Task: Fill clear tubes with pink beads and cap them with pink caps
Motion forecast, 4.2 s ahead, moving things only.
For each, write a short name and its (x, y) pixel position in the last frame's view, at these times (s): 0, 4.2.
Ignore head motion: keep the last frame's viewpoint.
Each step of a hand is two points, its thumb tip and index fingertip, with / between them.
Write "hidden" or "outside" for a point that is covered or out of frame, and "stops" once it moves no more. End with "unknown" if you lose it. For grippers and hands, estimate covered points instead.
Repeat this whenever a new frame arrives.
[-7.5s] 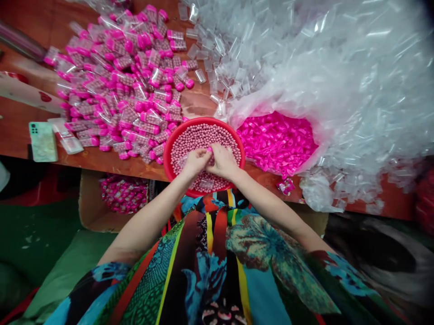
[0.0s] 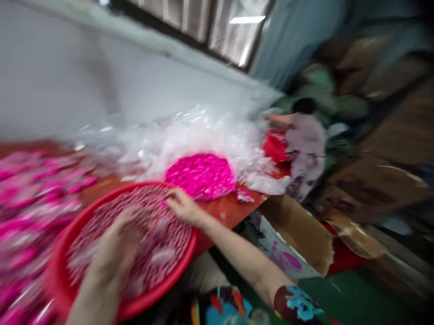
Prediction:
clear tube of pink beads: (141, 222) (155, 219)
pink cap: (163, 204) (157, 212)
left hand: (150, 215)/(149, 209) (164, 222)/(161, 213)
right hand: (171, 202)/(164, 198) (153, 222)/(154, 211)

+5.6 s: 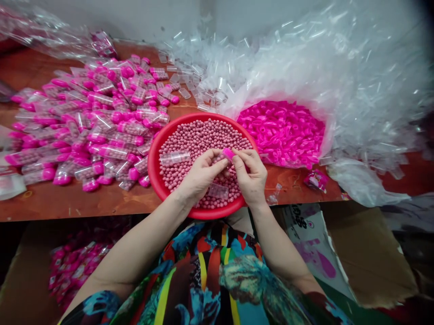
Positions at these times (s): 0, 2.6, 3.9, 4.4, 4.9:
clear tube of pink beads: hidden hidden (208, 154) (221, 153) (198, 131)
clear plastic tube: hidden (203, 170) (234, 165) stops
right hand: (237, 158)/(230, 151) (205, 174)/(199, 166) (229, 158)/(224, 153) (229, 157)/(225, 141) (270, 149)/(265, 140)

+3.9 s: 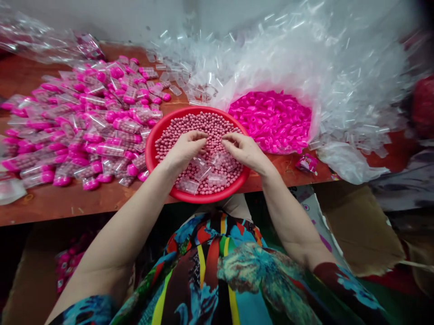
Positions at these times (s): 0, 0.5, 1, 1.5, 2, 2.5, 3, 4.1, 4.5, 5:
clear tube of pink beads: (201, 144) (213, 142) (191, 124) (210, 130) (206, 146) (202, 147) (204, 149) (201, 157) (201, 156) (195, 149)
pink cap: hidden hidden hidden hidden (261, 127) (217, 134) (215, 135) hidden hidden (203, 154)
left hand: (209, 142)/(210, 139) (220, 151)/(221, 142) (195, 140)/(195, 145) (216, 140)/(214, 138) (206, 137)/(214, 140) (199, 135)/(206, 140) (196, 132)/(210, 141) (209, 153)/(212, 153) (205, 147)/(209, 144) (188, 134)/(199, 140)
right hand: (221, 146)/(217, 143) (221, 144)/(216, 130) (258, 134)/(253, 127) (259, 135)/(254, 132) (256, 125)/(257, 122) (221, 142)/(214, 129) (221, 144)/(216, 131) (209, 162)/(210, 154) (213, 148)/(211, 145) (215, 137)/(212, 133)

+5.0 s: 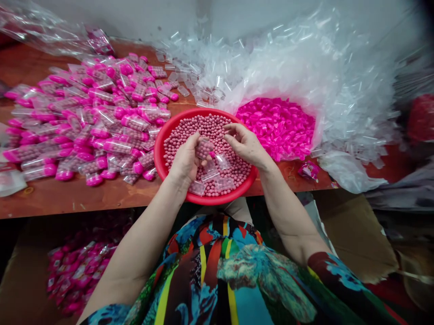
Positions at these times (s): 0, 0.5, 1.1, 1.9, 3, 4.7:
clear tube of pink beads: (204, 149) (189, 143) (203, 146) (210, 148) (217, 151) hidden
pink cap: (212, 154) (203, 145) (210, 130) (213, 138) (222, 144) hidden
left hand: (199, 134)/(209, 140) (181, 128)/(187, 133) (200, 138)/(204, 137) (218, 144)/(220, 141) (228, 147)/(229, 148) (169, 112)/(168, 112)
right hand: (225, 138)/(221, 134) (207, 149)/(210, 150) (209, 133)/(212, 131) (221, 142)/(214, 138) (230, 141)/(230, 134) (218, 152)/(218, 150)

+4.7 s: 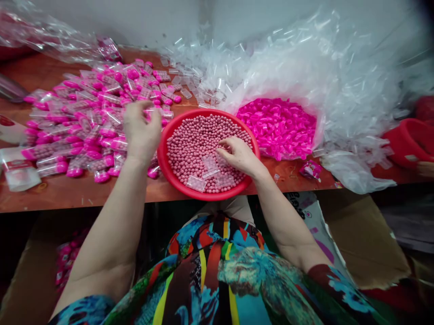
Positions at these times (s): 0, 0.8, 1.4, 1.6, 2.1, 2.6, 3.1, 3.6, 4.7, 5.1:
clear tube of pink beads: hidden (203, 135) (225, 136) (222, 135) (225, 139) (209, 151) (206, 139) (204, 138) (201, 141) (208, 139)
pink cap: hidden hidden hidden hidden (263, 133) (220, 147) (218, 144) (217, 133) (215, 126) (209, 127)
left hand: (171, 111)/(170, 111) (207, 142)/(207, 146) (228, 142)/(226, 140) (228, 138)/(226, 136) (226, 136)/(229, 135) (216, 141)/(215, 144) (206, 129)/(211, 128) (198, 130)/(207, 131) (202, 135)/(205, 133) (211, 137)/(211, 135)
right hand: (218, 150)/(218, 148) (229, 131)/(231, 132) (274, 146)/(274, 142) (269, 143)/(269, 140) (259, 135)/(260, 126) (218, 150)/(222, 148) (232, 137)/(229, 137) (225, 137)/(217, 133) (217, 132)/(211, 127) (214, 132)/(209, 127)

